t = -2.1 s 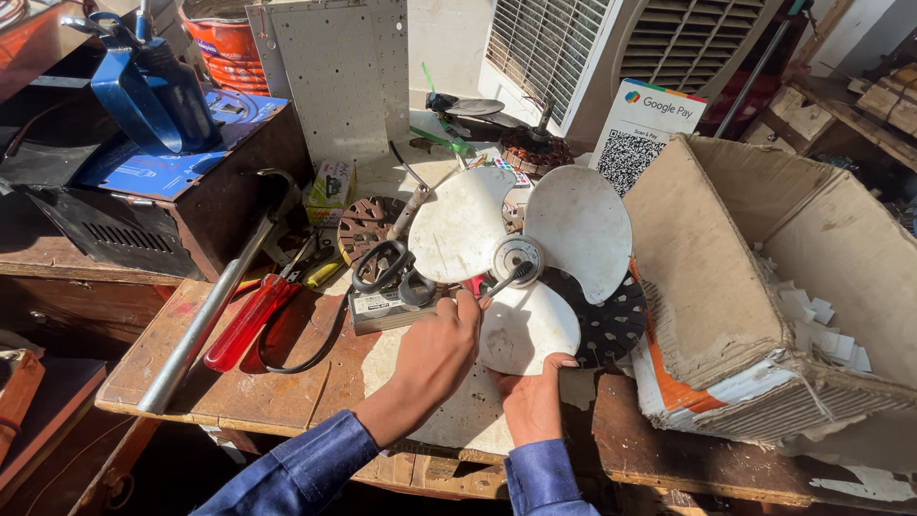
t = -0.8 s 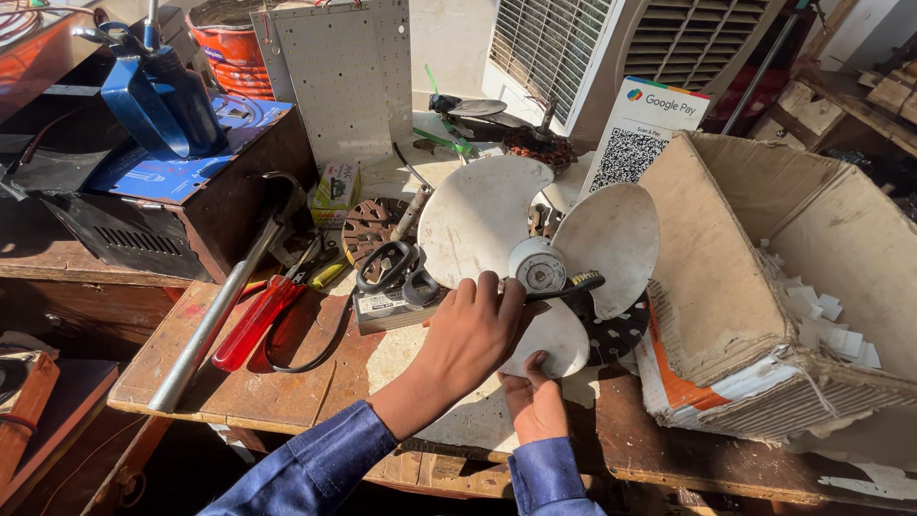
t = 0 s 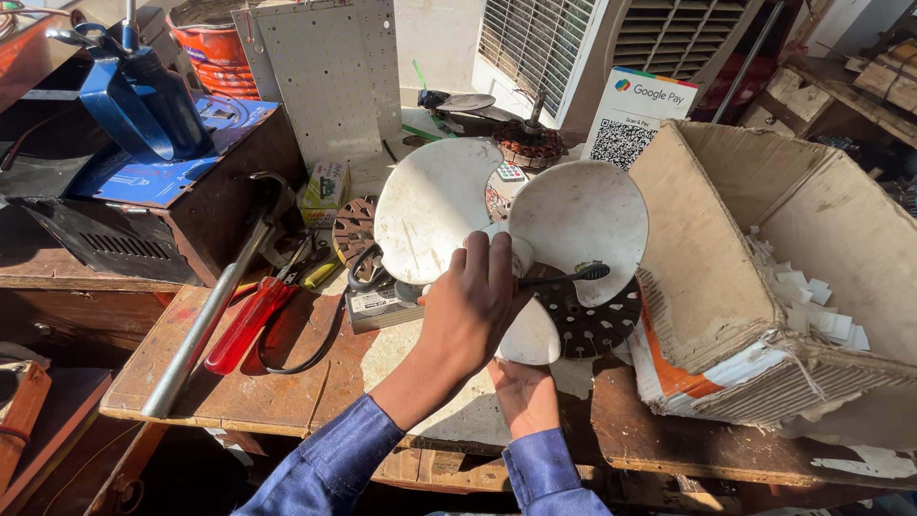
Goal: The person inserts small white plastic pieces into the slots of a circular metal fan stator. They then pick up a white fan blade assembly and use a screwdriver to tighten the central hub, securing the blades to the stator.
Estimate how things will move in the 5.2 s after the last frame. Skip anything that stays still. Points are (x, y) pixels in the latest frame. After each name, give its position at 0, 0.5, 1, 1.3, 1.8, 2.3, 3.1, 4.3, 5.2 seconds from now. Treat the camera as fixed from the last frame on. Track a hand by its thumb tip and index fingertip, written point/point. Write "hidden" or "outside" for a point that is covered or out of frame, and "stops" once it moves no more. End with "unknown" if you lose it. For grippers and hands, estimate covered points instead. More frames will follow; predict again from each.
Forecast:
white three-blade fan propeller: (504, 252) (467, 244) (468, 317) (464, 307) (460, 300) (456, 288) (465, 278) (467, 271) (459, 270)
black toothbrush: (547, 281) hidden hidden hidden hidden (309, 255) (432, 296) (465, 302) (464, 291)
left hand: (529, 287)/(502, 232) (441, 240)/(436, 224) (421, 283)/(415, 270) (419, 284)/(412, 268) (394, 274)/(389, 245) (327, 268)/(312, 277) (415, 347)/(406, 299) (479, 347)/(475, 348) (454, 350)/(467, 341)
right hand: (502, 364)/(522, 318) (547, 335)/(521, 317) (475, 365)/(474, 355) (478, 360)/(473, 348) (466, 360)/(479, 323) (479, 347)/(488, 313) (475, 327)/(501, 292) (471, 328)/(484, 291) (469, 330)/(476, 286)

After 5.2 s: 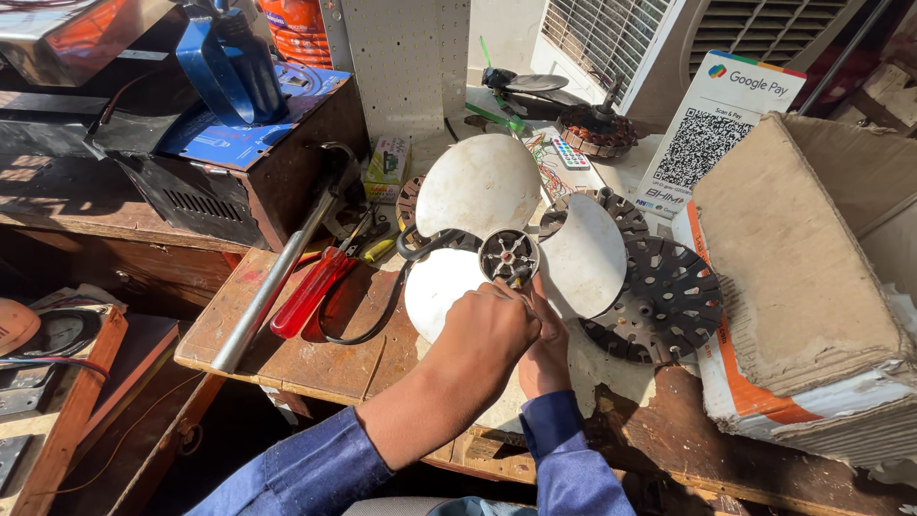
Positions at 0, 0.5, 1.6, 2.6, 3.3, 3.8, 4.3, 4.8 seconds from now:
white three-blade fan propeller: (509, 258) (514, 252) (470, 263) (486, 257) (490, 250) (485, 245) (481, 248) (482, 238)
black toothbrush: (514, 280) (519, 276) (473, 288) (489, 286) hidden hidden hidden (456, 275)
left hand: (499, 338)/(513, 331) (513, 331)/(517, 328) (443, 374)/(455, 292) (480, 385)/(474, 299) (508, 285)/(499, 273) (514, 311)/(510, 303) (427, 296)/(426, 288) (440, 284)/(445, 261)
right hand: (514, 319)/(524, 275) (522, 315)/(522, 280) (482, 322)/(499, 276) (502, 306)/(509, 266) (507, 296)/(504, 267) (506, 289)/(505, 262) (498, 306)/(510, 261) (495, 296)/(494, 284)

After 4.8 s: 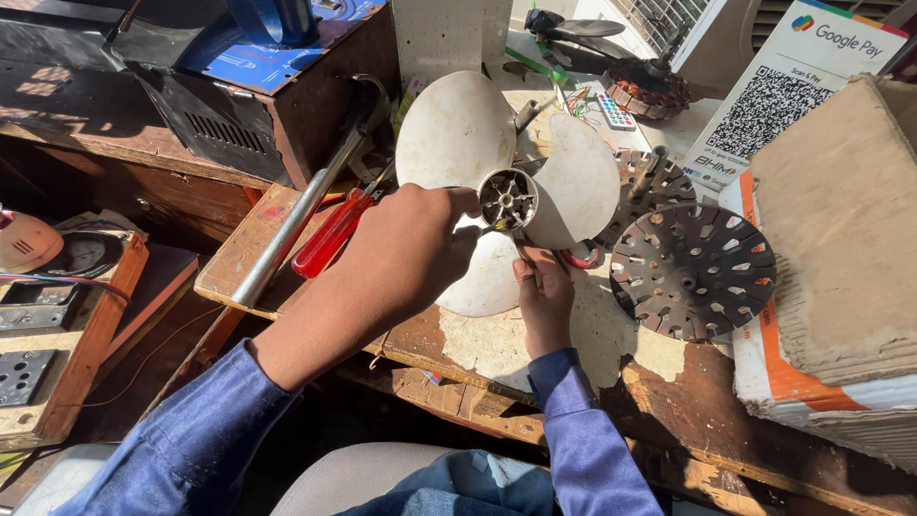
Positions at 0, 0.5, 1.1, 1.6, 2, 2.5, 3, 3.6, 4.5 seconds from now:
white three-blade fan propeller: (507, 199) (523, 189) (523, 193) (523, 193) (522, 194) (517, 196) (509, 208) (501, 211) (562, 182)
black toothbrush: (481, 232) (533, 227) (557, 216) (564, 238) (519, 242) (549, 236) (446, 216) (492, 284) (587, 346)
left hand: (464, 240)/(471, 217) (525, 224)/(526, 217) (536, 255)/(535, 173) (538, 275)/(541, 221) (490, 268)/(503, 243) (517, 264)/(524, 240) (431, 253)/(417, 227) (467, 342)/(456, 264) (518, 320)/(529, 291)
right hand: (516, 260)/(515, 248) (531, 252)/(529, 240) (529, 254)/(531, 243) (530, 264)/(529, 247) (530, 253)/(528, 242) (528, 257)/(523, 240) (514, 274)/(520, 254) (546, 253)/(555, 232) (626, 266)/(579, 237)

